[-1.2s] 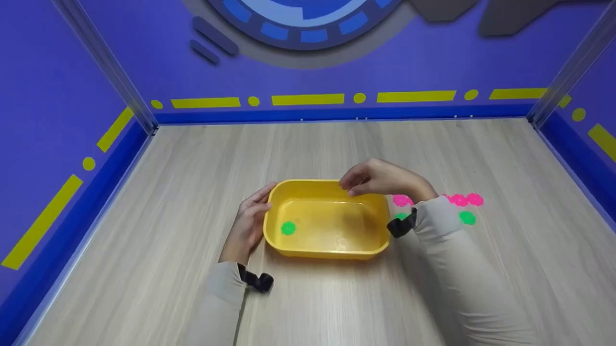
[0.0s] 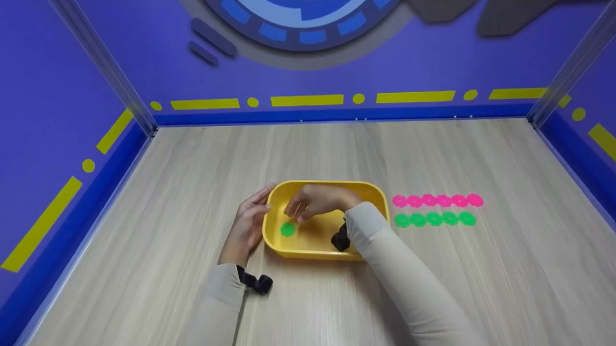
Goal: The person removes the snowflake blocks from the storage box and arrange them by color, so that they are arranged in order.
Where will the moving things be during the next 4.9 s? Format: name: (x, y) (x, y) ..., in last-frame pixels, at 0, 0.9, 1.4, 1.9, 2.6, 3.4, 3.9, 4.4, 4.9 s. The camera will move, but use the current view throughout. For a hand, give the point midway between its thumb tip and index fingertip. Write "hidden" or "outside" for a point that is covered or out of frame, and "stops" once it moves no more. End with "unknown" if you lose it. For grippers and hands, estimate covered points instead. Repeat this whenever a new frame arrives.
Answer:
green snowflake block: (288, 230) (287, 231) (290, 230) (295, 229) (312, 226) (332, 215) (349, 206) (370, 199) (391, 195)
right hand: (297, 222) (290, 233) (294, 235) (298, 234) (316, 227) (337, 214) (353, 205) (375, 199) (398, 194)

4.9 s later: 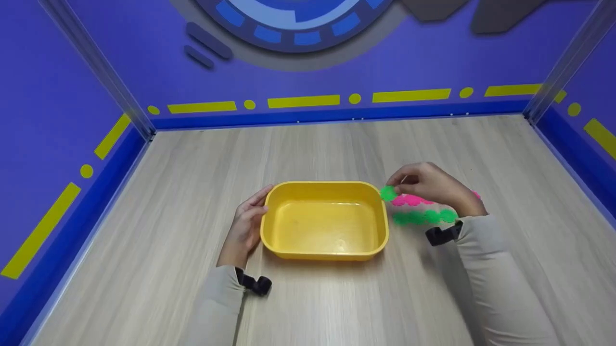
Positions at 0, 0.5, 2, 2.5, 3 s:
green snowflake block: (388, 194) (412, 193) (477, 215) (483, 214) (483, 216)
right hand: (395, 193) (418, 194) (483, 215) (490, 214) (489, 216)

